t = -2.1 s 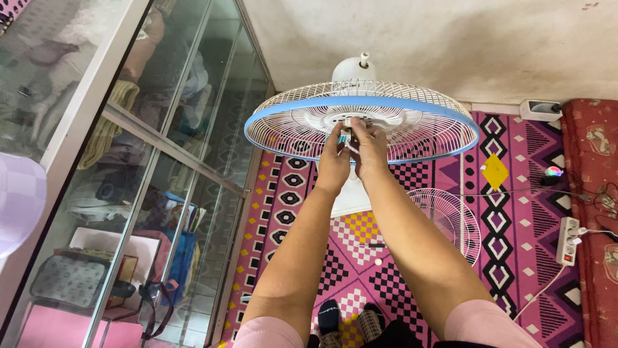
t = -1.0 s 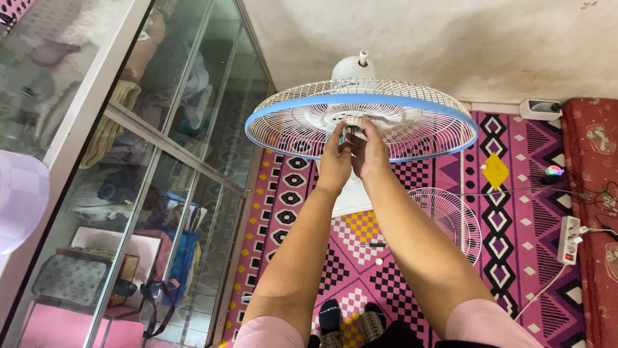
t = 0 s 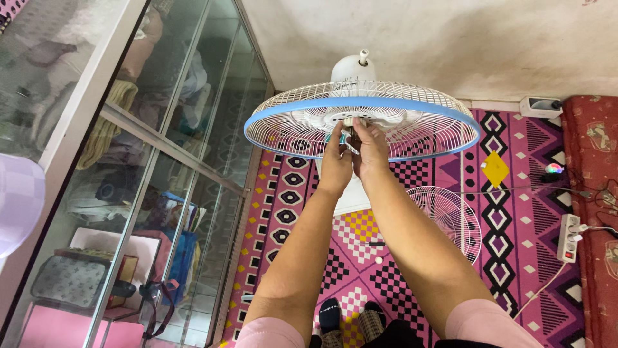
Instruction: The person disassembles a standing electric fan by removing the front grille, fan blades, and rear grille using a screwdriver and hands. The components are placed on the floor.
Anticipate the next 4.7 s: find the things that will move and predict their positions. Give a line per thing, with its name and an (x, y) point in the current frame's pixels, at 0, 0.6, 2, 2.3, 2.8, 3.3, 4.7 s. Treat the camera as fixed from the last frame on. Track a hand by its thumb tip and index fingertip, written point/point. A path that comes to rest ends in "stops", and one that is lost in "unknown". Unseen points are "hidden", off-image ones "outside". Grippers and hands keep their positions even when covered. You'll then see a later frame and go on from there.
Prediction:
white plastic lock nut: (349, 122) (349, 123) (346, 126) (347, 127) (347, 134) (341, 147) (329, 193)
left hand: (349, 155)/(342, 122) (348, 157)/(340, 121) (344, 155)/(338, 125) (344, 156)/(338, 127) (344, 158)/(338, 129) (338, 166)/(332, 138) (325, 211)/(319, 193)
right hand: (359, 120)/(356, 121) (361, 124)/(355, 125) (353, 124)/(351, 125) (354, 126)/(353, 126) (354, 129)/(355, 131) (349, 140)/(349, 143) (336, 200)/(335, 196)

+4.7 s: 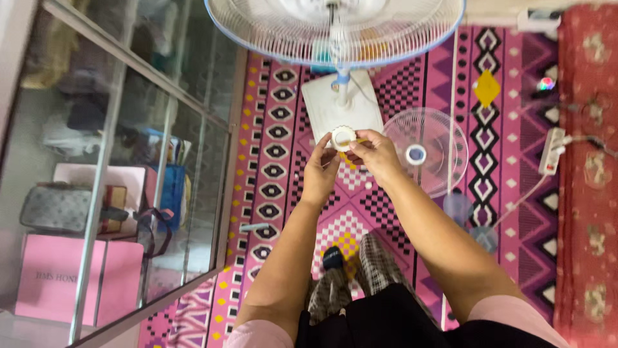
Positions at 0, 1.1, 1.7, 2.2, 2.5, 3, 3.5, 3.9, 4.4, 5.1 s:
white plastic lock nut: (343, 138) (348, 159) (343, 153) (343, 159) stops
blue-rimmed rear fan grille: (334, 19) (334, 19) (334, 19) (334, 19) (334, 19) (334, 19) (334, 19) (334, 19) (334, 19) outside
left hand: (338, 159)/(329, 136) (341, 187)/(334, 176) (342, 191)/(337, 181) (340, 193)/(335, 184) (339, 196)/(334, 186) (338, 202)/(332, 191) (315, 204)/(309, 188) (313, 192)/(305, 174) (290, 109)/(280, 91) outside
right hand: (352, 146)/(350, 139) (353, 186)/(353, 186) (347, 186)/(346, 186) (345, 191)/(349, 187) (346, 193)/(349, 190) (352, 193)/(354, 190) (380, 182)/(381, 173) (391, 175)/(391, 167) (424, 66)/(446, 48) outside

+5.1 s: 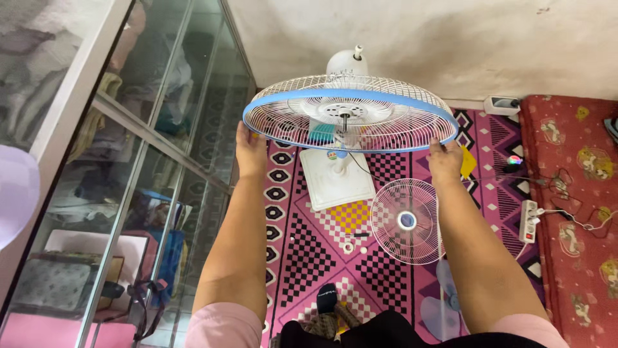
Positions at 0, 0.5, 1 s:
left hand: (263, 134)/(242, 119) (253, 130)/(253, 123) (255, 118)/(249, 109)

